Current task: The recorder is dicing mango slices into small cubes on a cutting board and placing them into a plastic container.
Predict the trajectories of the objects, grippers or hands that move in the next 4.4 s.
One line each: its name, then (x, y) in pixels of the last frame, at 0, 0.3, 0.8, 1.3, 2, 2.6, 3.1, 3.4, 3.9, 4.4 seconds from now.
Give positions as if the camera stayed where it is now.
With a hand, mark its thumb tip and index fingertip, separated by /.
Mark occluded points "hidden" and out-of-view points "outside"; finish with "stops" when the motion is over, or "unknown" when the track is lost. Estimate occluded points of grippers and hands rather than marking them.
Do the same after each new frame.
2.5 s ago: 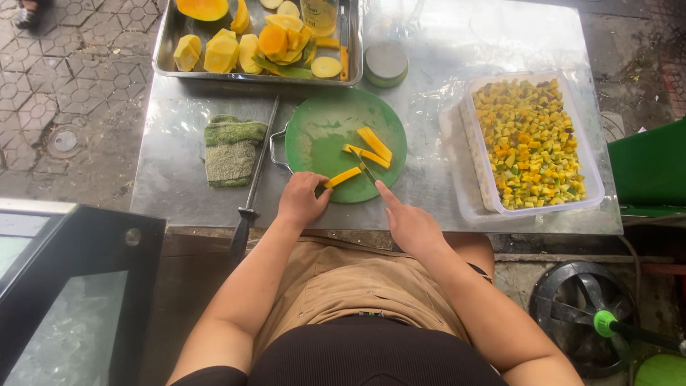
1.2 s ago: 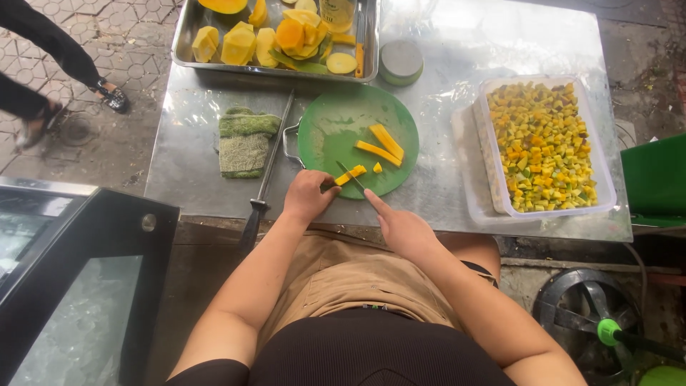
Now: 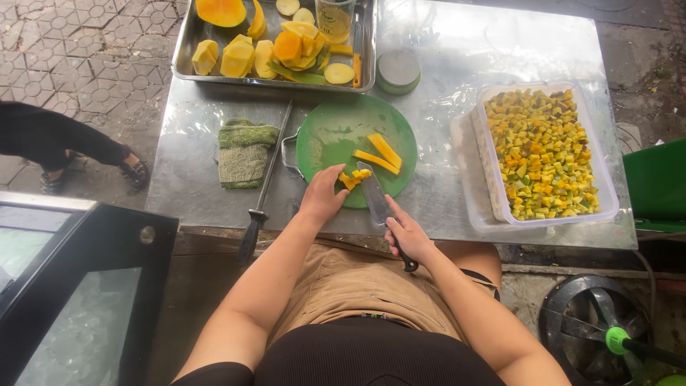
kitchen knife with black handle: (377, 204) (364, 207) (390, 193) (555, 164) (560, 198) (421, 203) (379, 188) (369, 186) (366, 192) (360, 189)
thin mango strip: (353, 178) (349, 175) (383, 163) hidden hidden hidden hidden hidden hidden hidden
thin mango strip: (376, 161) (376, 161) (376, 161) (380, 169) (355, 168) (372, 173) (350, 181) stops
left hand: (346, 193)/(342, 164) (346, 189)/(345, 164) (338, 175)/(332, 146) (336, 171)/(340, 160) (462, 140)/(467, 125) (343, 178)/(346, 166) (332, 195)/(331, 184) (333, 196)/(331, 185) stops
right hand: (388, 222)/(386, 197) (372, 216)/(368, 193) (405, 210)/(401, 185) (542, 211)/(552, 181) (544, 240)/(565, 216) (435, 242)/(436, 211) (396, 220)/(389, 189) (393, 223)/(383, 193) (388, 226)/(378, 194) (385, 226)/(373, 194)

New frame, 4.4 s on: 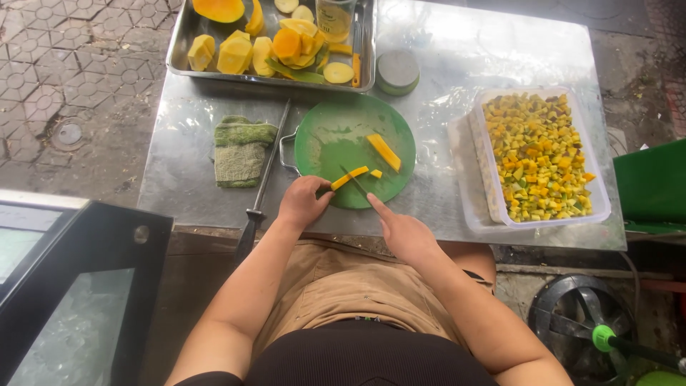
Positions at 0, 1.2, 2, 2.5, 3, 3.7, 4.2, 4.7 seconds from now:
kitchen knife with black handle: (358, 184) (374, 194) (430, 202) (544, 201) (495, 169) (521, 146) (523, 142) (512, 169)
thin mango strip: (348, 177) (351, 176) (456, 150) hidden hidden hidden hidden hidden
left hand: (330, 194)/(326, 185) (340, 173)/(326, 155) (440, 155)/(449, 142) (432, 143)/(435, 134) (336, 160)/(336, 149) (329, 173)/(322, 156) stops
right hand: (383, 222)/(372, 190) (380, 217)/(384, 189) (430, 217)/(443, 193) (520, 243)/(544, 219) (496, 206)/(500, 178) (536, 178)/(532, 155) (527, 175)/(526, 150) (517, 198)/(520, 174)

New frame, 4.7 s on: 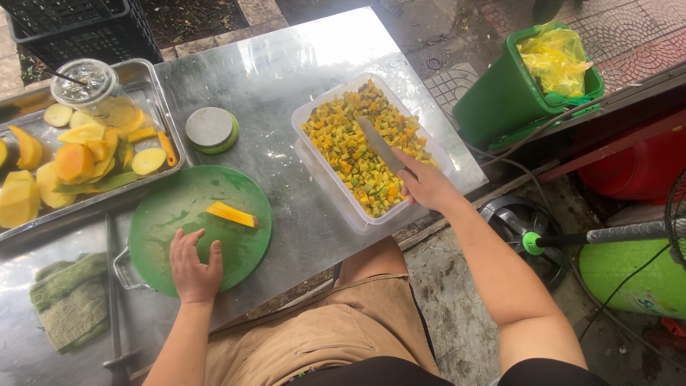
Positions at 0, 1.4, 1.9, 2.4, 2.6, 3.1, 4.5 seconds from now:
kitchen knife with black handle: (385, 150) (397, 156) (388, 155) (382, 178) (403, 169) (381, 167) (373, 122)
right hand: (402, 175)/(394, 150) (414, 183)/(406, 157) (416, 192)/(398, 165) (409, 213)/(395, 185) (416, 205)/(408, 176) (403, 204)/(391, 177) (388, 140)/(383, 118)

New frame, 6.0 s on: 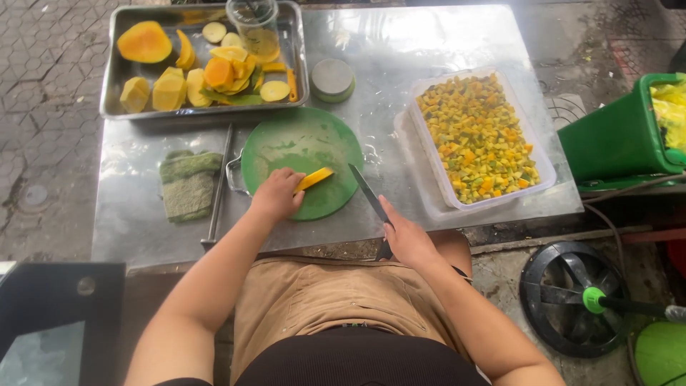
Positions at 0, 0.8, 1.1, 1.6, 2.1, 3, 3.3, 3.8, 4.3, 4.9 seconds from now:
kitchen knife with black handle: (371, 196) (333, 184) (327, 184) (321, 189) (313, 184) (304, 190) (301, 185) (309, 191) (344, 191) (336, 198)
thick mango slice: (314, 178) (303, 187) (304, 188) (302, 189) (300, 188) (299, 190) (300, 191) (310, 184) (309, 174) (316, 180)
left hand: (302, 194)/(303, 174) (296, 201)/(291, 188) (297, 201)/(291, 189) (298, 203)/(290, 191) (299, 205)/(290, 192) (299, 206)/(290, 196) (300, 206)/(290, 199) (299, 198)/(291, 192) (335, 204)/(326, 173) (337, 192)/(304, 157)
right hand: (386, 227)/(382, 197) (357, 213)/(346, 184) (356, 216)/(341, 187) (350, 216)/(335, 188) (345, 218)/(329, 190) (336, 222)/(318, 193) (336, 219)/(319, 189) (342, 218)/(319, 192) (371, 220)/(343, 202) (347, 221)/(348, 199)

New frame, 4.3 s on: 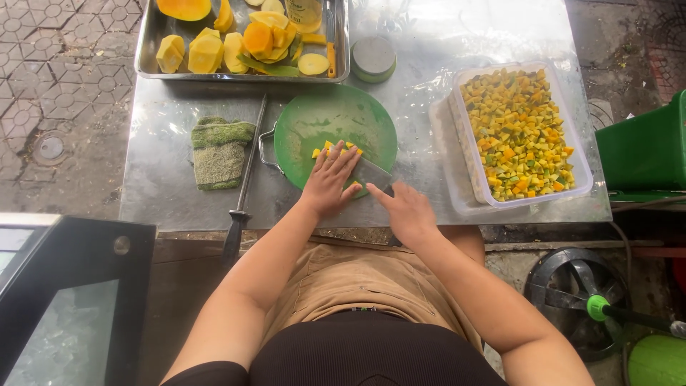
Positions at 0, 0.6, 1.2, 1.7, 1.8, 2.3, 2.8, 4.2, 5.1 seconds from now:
kitchen knife with black handle: (373, 174) (360, 180) (372, 163) (510, 196) (521, 194) (493, 176) (372, 163) (515, 152) (441, 205)
clear plastic container of diced mango: (518, 133) (518, 133) (518, 133) (518, 133) (518, 133) (518, 133) (518, 133) (505, 131) (483, 151)
thick mango slice: (339, 152) (343, 160) (378, 151) (492, 179) hidden hidden hidden hidden hidden
left hand: (361, 186)/(356, 153) (365, 174)/(335, 134) (383, 153)/(385, 144) (493, 170)/(499, 161) (486, 158)/(490, 150) (341, 114)/(336, 100) (342, 135)/(344, 121) (430, 101)/(422, 85) (398, 132)/(384, 131)
right hand: (396, 207)/(370, 185) (369, 205)/(372, 183) (374, 200)/(379, 174) (494, 227)/(514, 209) (500, 226)/(520, 207) (482, 224)/(493, 198) (383, 188)/(382, 169) (507, 198)/(511, 172) (473, 219)/(465, 205)

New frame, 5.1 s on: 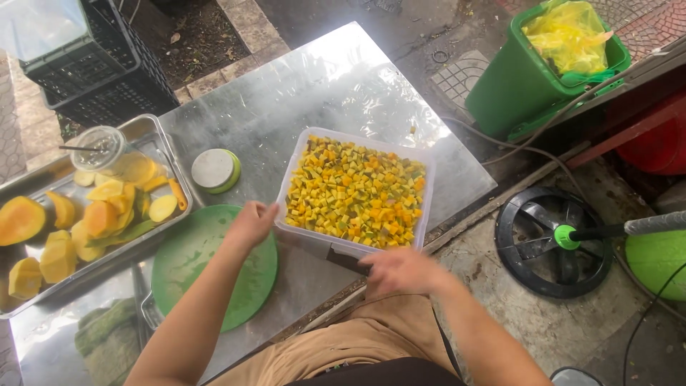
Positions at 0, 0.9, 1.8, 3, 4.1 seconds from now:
clear plastic container of diced mango: (355, 192) (298, 252) (255, 244) (268, 241) (264, 218)
left hand: (280, 208)/(271, 211) (216, 248)/(221, 248) (186, 262)/(195, 266) (197, 249)/(205, 253) (199, 235)/(210, 240)
right hand: (384, 257)/(372, 246) (379, 201)/(374, 198) (344, 184)/(337, 176) (350, 183)/(344, 179) (351, 171)/(343, 164)

